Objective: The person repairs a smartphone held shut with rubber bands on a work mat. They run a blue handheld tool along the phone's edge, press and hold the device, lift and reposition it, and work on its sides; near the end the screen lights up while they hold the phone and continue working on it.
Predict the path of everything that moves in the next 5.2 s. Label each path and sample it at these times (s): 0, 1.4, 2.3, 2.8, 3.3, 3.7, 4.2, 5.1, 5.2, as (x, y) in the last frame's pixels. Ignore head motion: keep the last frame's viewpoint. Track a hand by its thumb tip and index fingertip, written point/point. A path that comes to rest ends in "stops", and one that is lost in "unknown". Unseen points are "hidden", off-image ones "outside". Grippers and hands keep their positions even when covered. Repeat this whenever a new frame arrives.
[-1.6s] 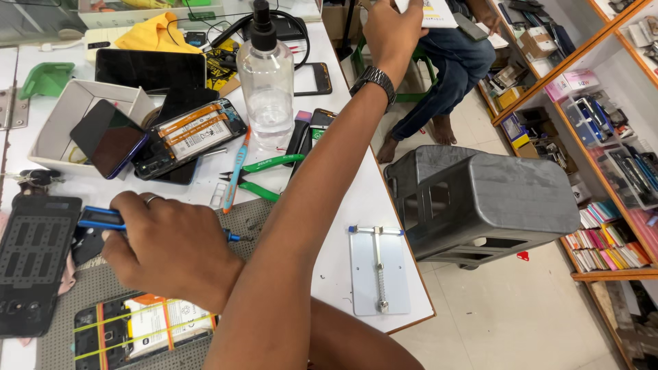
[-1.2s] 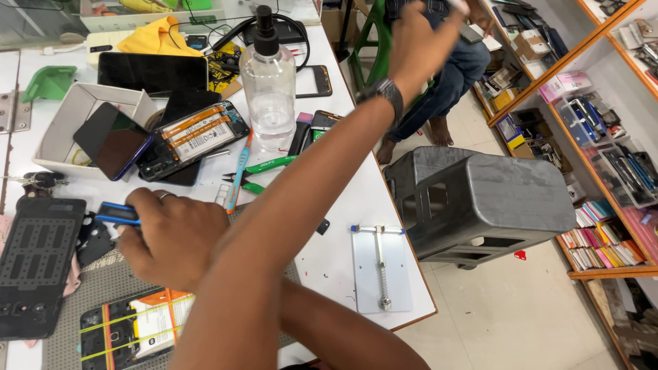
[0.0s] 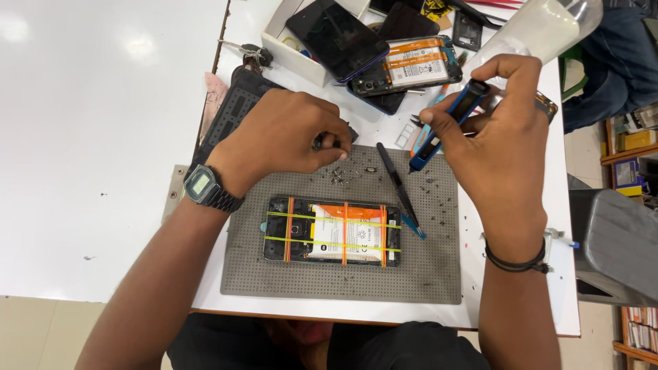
blue electric screwdriver: (448, 124) (443, 130) (444, 128) (472, 112) (515, 141) (517, 137) (519, 130) (520, 137) (520, 137)
tiny screw: hidden hidden hidden hidden (382, 131) (384, 133) (406, 122) (386, 133) (387, 133)
left hand: (336, 153)/(338, 150) (336, 177)/(342, 176) (335, 175)/(332, 175) (365, 129)/(363, 133) (367, 131)/(371, 141) (365, 125)/(372, 136) (380, 157)/(377, 160) (376, 131)/(382, 133) (375, 131)/(382, 135)
right hand: (424, 106)/(481, 76) (435, 119)/(483, 98) (434, 121)/(482, 97) (438, 138)/(524, 100) (454, 159)/(578, 151) (456, 157)/(584, 152) (465, 152)/(603, 152) (464, 153)/(609, 163) (465, 153)/(609, 164)

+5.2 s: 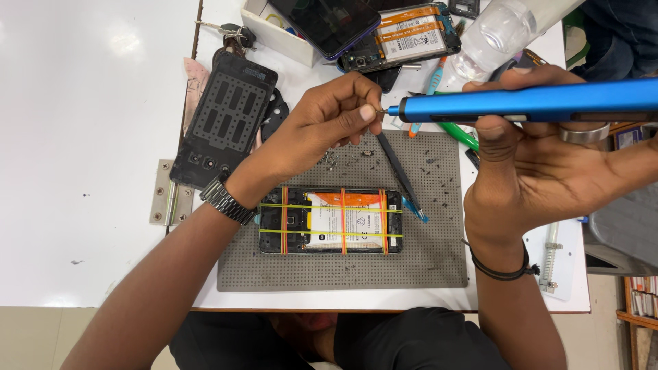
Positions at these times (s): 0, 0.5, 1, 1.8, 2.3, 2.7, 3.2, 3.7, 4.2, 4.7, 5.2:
blue electric screwdriver: (529, 105) (515, 113) (474, 114) (443, 156) (439, 159) (439, 159) (438, 164) stops
left hand: (369, 110)/(377, 114) (371, 124)/(377, 138) (394, 179)/(396, 167) (391, 195)/(396, 185) (390, 195)/(394, 185) (391, 194)/(394, 185) (371, 259)/(373, 184) stops
right hand: (467, 128)/(637, 128) (464, 123)/(609, 108) (432, 146)/(542, 83) (416, 174)/(478, 117) (415, 176)/(473, 122) (415, 175)/(476, 119) (420, 179)/(478, 120) (426, 178)/(485, 122) (424, 182)/(485, 127) (424, 182)/(490, 134) (425, 183)/(486, 139)

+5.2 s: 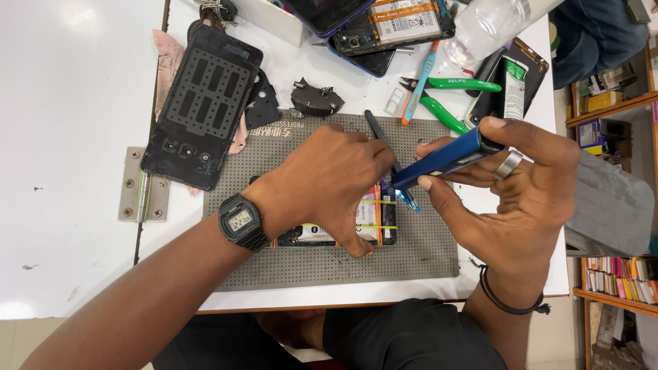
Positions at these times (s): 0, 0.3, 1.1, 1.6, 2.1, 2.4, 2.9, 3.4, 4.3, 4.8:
blue electric screwdriver: (447, 156) (436, 161) (445, 159) (448, 158) (451, 158) (450, 159) (451, 160) (451, 160) (481, 151) (528, 155)
left hand: (367, 248)/(363, 172) (367, 249)/(363, 176) (366, 251)/(363, 176) (366, 250)/(362, 176) (367, 253)/(364, 176) (368, 253)/(365, 176) (369, 254)/(365, 176) (369, 252)/(365, 177) (379, 240)/(372, 172) (378, 134)/(378, 121)
right hand: (427, 173)/(498, 125) (420, 174)/(481, 129) (449, 160)/(501, 130) (448, 160)/(504, 130) (448, 160)/(511, 120) (451, 160)/(505, 117) (449, 162)/(504, 120) (445, 160)/(506, 121) (470, 159)/(562, 127) (518, 159)/(548, 153)

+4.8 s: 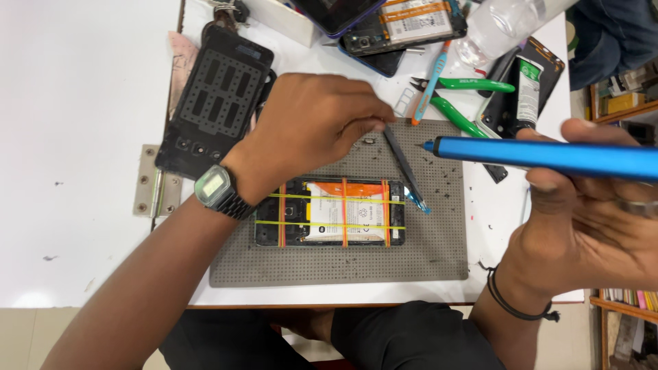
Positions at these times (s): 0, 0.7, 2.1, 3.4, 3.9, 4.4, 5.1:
blue electric screwdriver: (540, 155) (475, 116) (466, 126) stops
left hand: (387, 134)/(387, 121) (349, 82)/(337, 73) (315, 139)/(321, 127) (313, 122)/(320, 118) (318, 133)/(312, 133) (325, 137)/(320, 147) (325, 127)/(316, 120)
right hand: (530, 160)/(561, 153) (469, 129)/(533, 101) (461, 145)/(516, 114) stops

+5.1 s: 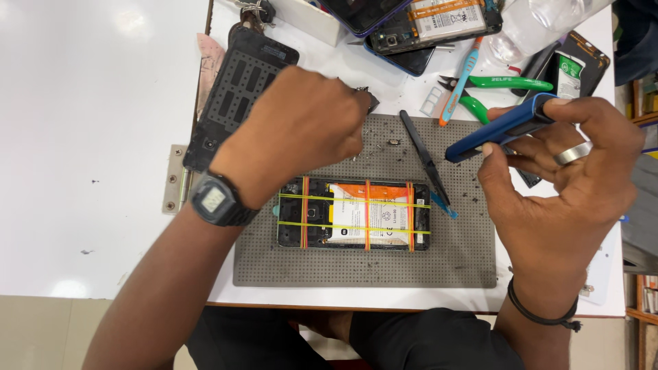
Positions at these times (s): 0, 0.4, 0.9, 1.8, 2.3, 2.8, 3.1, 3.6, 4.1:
left hand: (350, 128)/(341, 121) (342, 133)/(334, 135) (342, 131)/(350, 129) (347, 133)/(329, 131) (348, 141)/(335, 135) (342, 125)/(331, 123) (344, 131)/(340, 134) (340, 136)/(325, 139) (341, 137)/(326, 137)

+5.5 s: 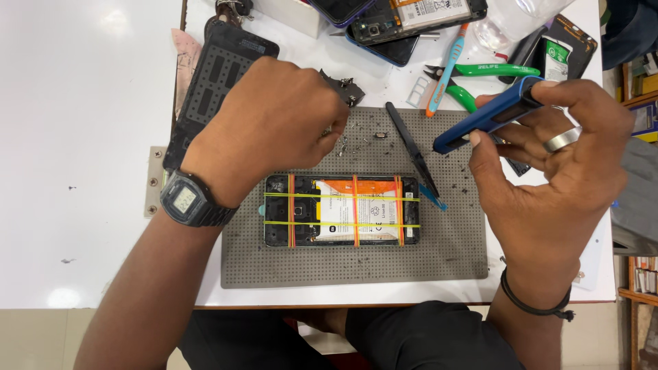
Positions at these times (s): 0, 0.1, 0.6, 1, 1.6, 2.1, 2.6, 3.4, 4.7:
blue electric screwdriver: (487, 115) (488, 115) (489, 115) (494, 105) (556, 139) (525, 138) (520, 141) (509, 159) (480, 151)
left hand: (329, 125)/(321, 127) (333, 133)/(326, 132) (342, 129)/(325, 118) (379, 128)/(362, 119) (389, 151)/(390, 141) (385, 150)/(386, 144) (383, 153)/(383, 145) (402, 189)/(408, 176) (407, 184)/(410, 173)
right hand: (481, 137)/(546, 105) (482, 137)/(548, 102) (480, 136)/(547, 101) (474, 133)/(556, 88) (502, 160)/(641, 133) (478, 161)/(632, 137) (477, 165)/(623, 144) (483, 176)/(586, 141) (469, 166)/(541, 127)

